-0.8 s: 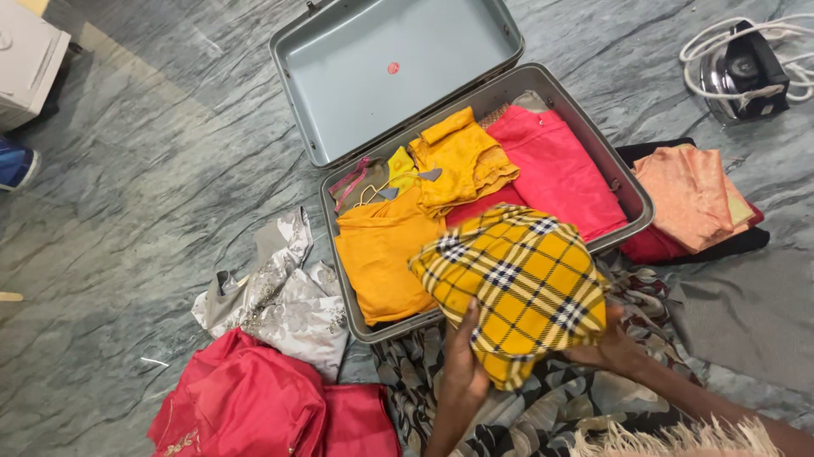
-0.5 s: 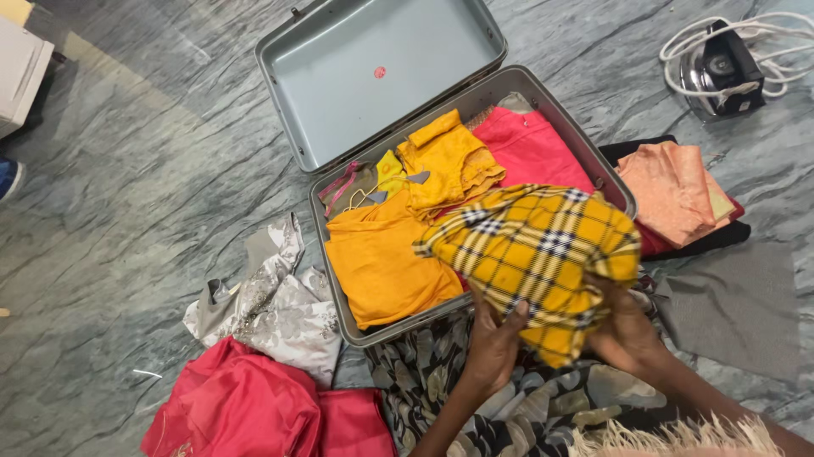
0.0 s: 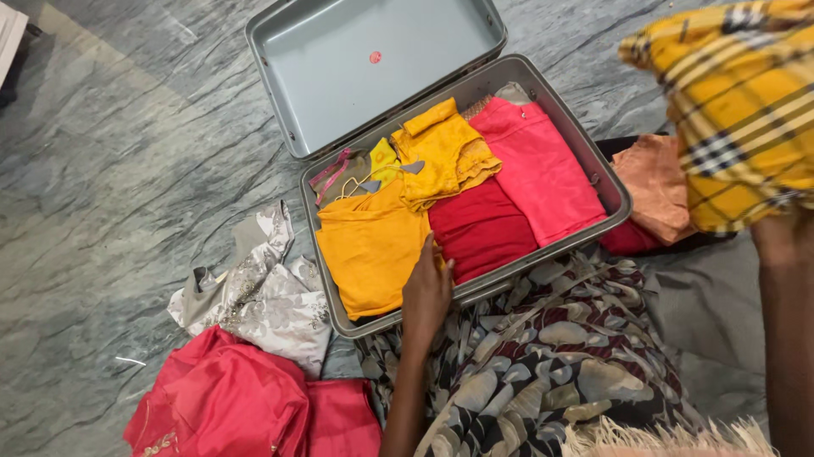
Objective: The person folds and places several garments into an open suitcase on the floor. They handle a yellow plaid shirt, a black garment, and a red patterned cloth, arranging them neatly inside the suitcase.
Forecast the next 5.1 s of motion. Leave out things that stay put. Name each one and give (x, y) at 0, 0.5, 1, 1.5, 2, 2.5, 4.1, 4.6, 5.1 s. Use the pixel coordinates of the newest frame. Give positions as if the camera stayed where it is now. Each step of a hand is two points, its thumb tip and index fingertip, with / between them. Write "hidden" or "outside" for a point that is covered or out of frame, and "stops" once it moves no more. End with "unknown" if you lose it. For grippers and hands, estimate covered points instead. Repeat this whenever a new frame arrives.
yellow plaid shirt: (740, 112) (672, 189) (588, 206) stops
small folded yellow blouse: (443, 152) (443, 152) (443, 152) (443, 152) (443, 152) (443, 152) (429, 143) (580, 110) (618, 146)
left hand: (451, 260)/(433, 232) (453, 262)/(445, 244) (454, 262)/(449, 249) (456, 265)/(450, 252) (456, 248)/(454, 235) (387, 163)/(400, 159) (419, 170)/(420, 147) (430, 176)/(416, 157) (455, 196)/(444, 176)
right hand: (811, 174)/(787, 146) (704, 202)/(688, 192) (736, 209)/(790, 191) (642, 185)/(651, 168) (634, 100)/(636, 89) (444, 220)/(430, 164) (428, 149)/(418, 139) (627, 90)/(629, 69) unknown

